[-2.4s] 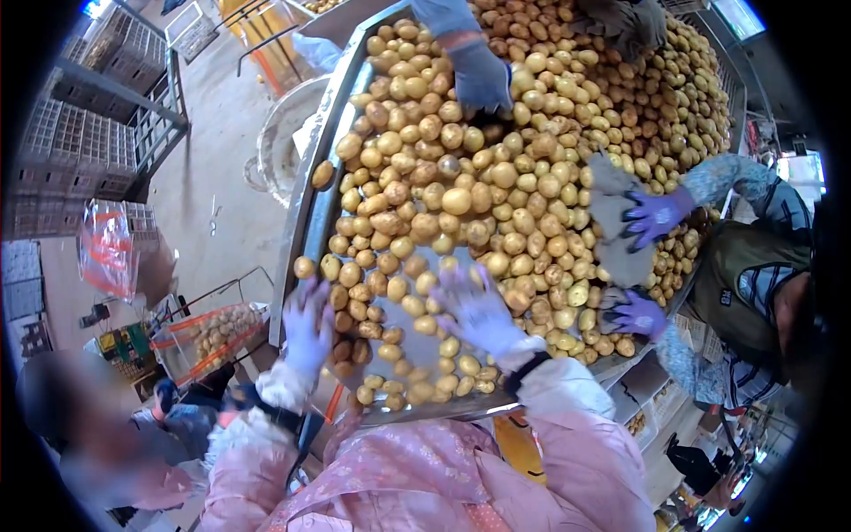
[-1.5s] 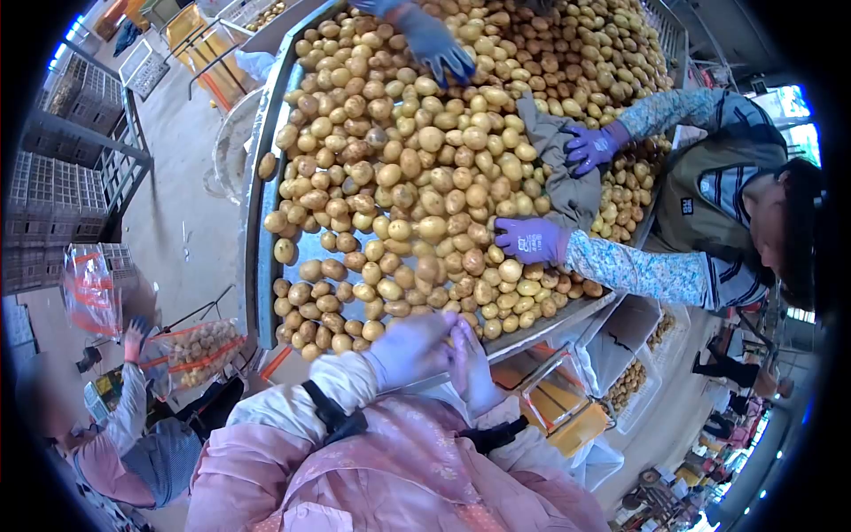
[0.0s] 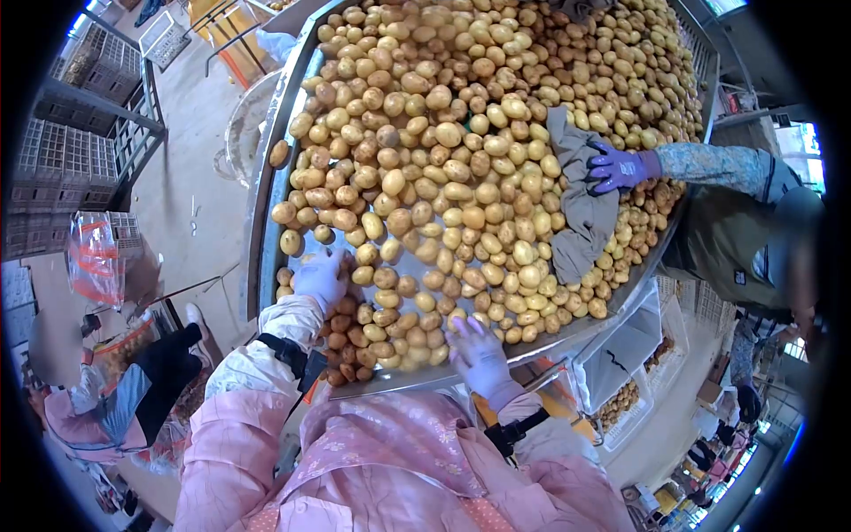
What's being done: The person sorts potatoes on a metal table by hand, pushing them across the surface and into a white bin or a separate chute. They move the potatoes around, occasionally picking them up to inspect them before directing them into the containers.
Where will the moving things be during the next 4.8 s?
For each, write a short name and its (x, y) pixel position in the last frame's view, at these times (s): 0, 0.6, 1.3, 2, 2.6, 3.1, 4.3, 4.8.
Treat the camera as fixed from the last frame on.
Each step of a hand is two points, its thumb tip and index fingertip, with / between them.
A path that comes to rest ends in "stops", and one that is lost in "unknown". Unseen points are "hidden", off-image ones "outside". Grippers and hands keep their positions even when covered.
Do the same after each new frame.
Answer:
loose yellow potatoes: (392, 299) (393, 305) (370, 275) (385, 304) (385, 302) (392, 305) (386, 313) (381, 315)
left hand: (347, 274)/(344, 254) (367, 341)/(381, 324) (336, 334)/(330, 328) (331, 267)/(330, 258) (425, 388)/(438, 364) (368, 297)/(370, 269) (350, 261)/(344, 249) (397, 332)/(404, 326)
right hand: (452, 354)/(450, 324) (545, 386)/(555, 375) (413, 240)/(433, 192) (463, 340)/(460, 327) (487, 370)/(475, 359) (455, 329)/(462, 306) (424, 351)/(427, 335) (440, 339)/(425, 333)

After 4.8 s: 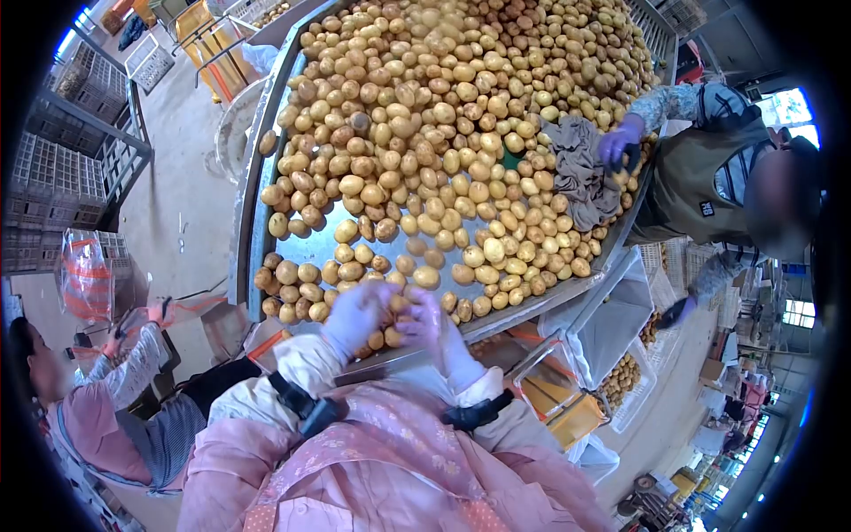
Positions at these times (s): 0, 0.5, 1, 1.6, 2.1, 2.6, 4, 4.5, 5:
loose yellow potatoes: (366, 273) (359, 283) (359, 283) (350, 205) (387, 249) (362, 240) (346, 249) (380, 265) (373, 276)
small yellow potato: (396, 305) (400, 331) (465, 312) hidden hidden hidden hidden hidden hidden
left hand: (383, 290)/(389, 287) (400, 316)/(396, 331) (242, 264)/(235, 250) (293, 228)/(293, 211) (361, 307)/(369, 272) (288, 294)/(290, 273) (292, 323)/(294, 301) (339, 232)/(338, 218) (330, 300)/(327, 284)
right hand: (426, 297)/(411, 296) (415, 318)/(400, 311) (457, 298)/(452, 295) (396, 176)/(405, 146) (482, 286)/(489, 259) (442, 266)/(439, 232) (397, 247)/(390, 238) (511, 325)/(507, 320) (571, 371)/(583, 358)

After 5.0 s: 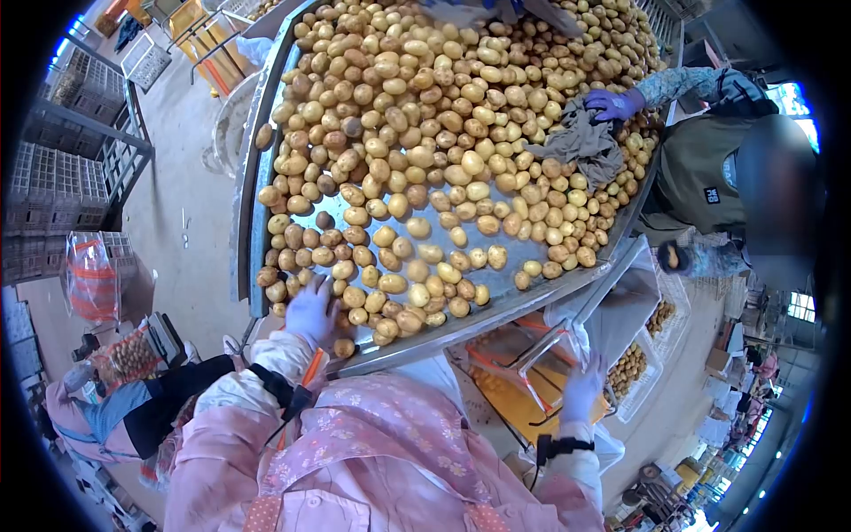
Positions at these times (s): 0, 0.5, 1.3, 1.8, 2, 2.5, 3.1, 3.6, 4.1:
loose yellow potatoes: (372, 273) (350, 266) (376, 255) (383, 266) (386, 260) (377, 255) (380, 242) (390, 227) (379, 236)
left hand: (331, 295)/(328, 279) (315, 336)/(313, 327) (374, 298)/(371, 275) (342, 297)/(352, 284) (374, 299)/(395, 275) (301, 249)/(308, 221) (322, 322)/(324, 302) (325, 209)/(337, 185) (283, 266)/(293, 241)
right hand: (574, 364)/(586, 351) (424, 296)/(411, 270) (442, 296)/(433, 285) (625, 331)/(646, 323) (451, 270)/(449, 255) (615, 326)/(633, 320) (406, 281)/(404, 239) (384, 288)/(377, 255) (409, 278)/(406, 238)

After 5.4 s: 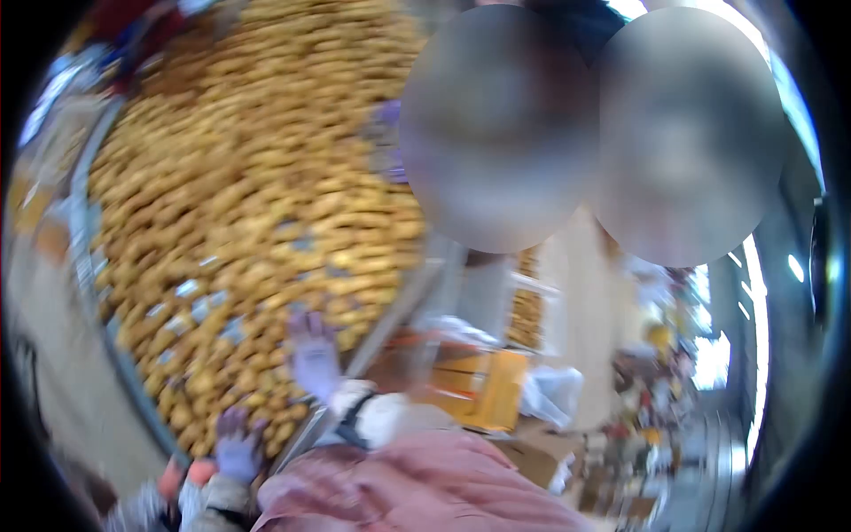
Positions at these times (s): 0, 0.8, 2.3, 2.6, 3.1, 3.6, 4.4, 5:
loose yellow potatoes: (233, 372) (200, 383) (201, 407) (196, 403) (194, 407) (224, 405) (228, 412) (227, 403)
left hand: (261, 446)/(260, 424) (244, 525)/(230, 516) (297, 443)/(299, 439) (306, 435)/(306, 432) (280, 464)/(280, 462) (212, 469)/(205, 464) (192, 466)/(183, 461) (264, 453)/(259, 444)
right hand: (287, 356)/(287, 327) (235, 466)/(214, 466) (236, 462)/(217, 462) (237, 462)/(217, 461) (240, 464)/(222, 465) (283, 422)/(263, 418) (288, 416)/(265, 411) (288, 436)/(267, 415)

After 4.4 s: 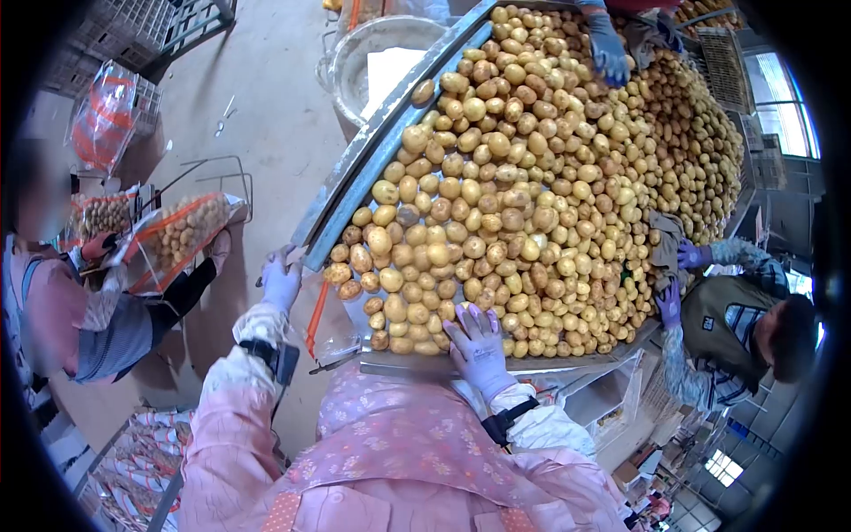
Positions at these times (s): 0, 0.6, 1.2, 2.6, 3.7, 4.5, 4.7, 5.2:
loose yellow potatoes: (412, 286) (438, 288) (448, 276) (467, 289) (461, 267) (478, 265) (476, 284) (468, 280)
golden potato: hidden hidden hidden hidden hidden (468, 323) (549, 368) hidden
left hand: (298, 265)/(293, 251) (407, 348)/(404, 334) (429, 349)/(450, 327) (446, 246)/(436, 235) (411, 284)/(419, 258) (455, 333)/(459, 299) (434, 343)/(459, 316) (442, 294)/(453, 259)
right hand: (457, 347)/(448, 325) (455, 365)/(465, 336) (591, 385)/(606, 374) (494, 353)/(501, 333) (497, 276)/(515, 246) (494, 328)/(487, 307) (542, 368)/(552, 357) (609, 369)/(629, 366)

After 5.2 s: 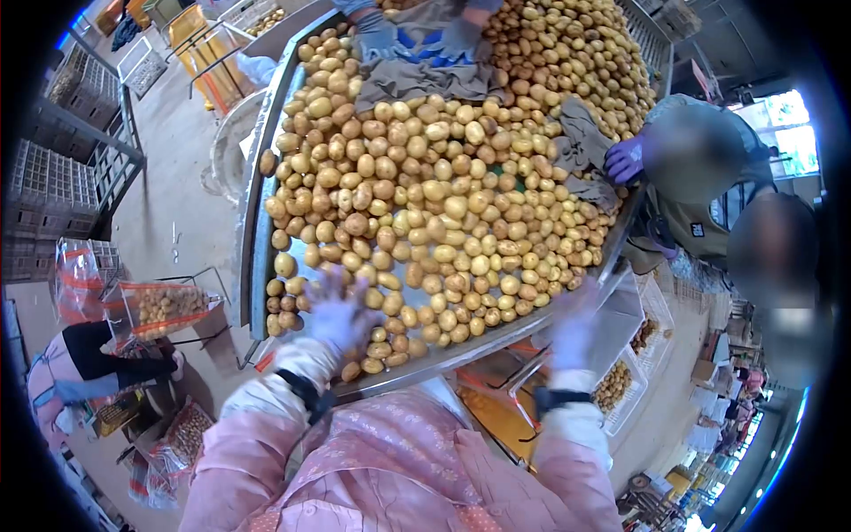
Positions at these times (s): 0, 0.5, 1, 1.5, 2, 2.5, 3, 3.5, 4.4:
loose yellow potatoes: (379, 293) (357, 273) (373, 290) (365, 296) (369, 300) (370, 291) (363, 289) (377, 296) (384, 308)
left hand: (363, 316)/(356, 282) (301, 283)/(300, 260) (365, 287)/(363, 277) (330, 326)/(332, 304) (386, 304)/(387, 290) (412, 327)/(422, 308) (347, 367)/(354, 351) (359, 318)/(356, 283) (366, 300)/(366, 283)
right hand: (575, 306)/(599, 293) (388, 237)/(400, 202) (445, 318)/(438, 306) (386, 284)/(381, 260) (470, 354)/(460, 342) (558, 364)/(578, 350) (421, 293)/(411, 267) (442, 338)/(433, 311) (441, 315)/(443, 301)

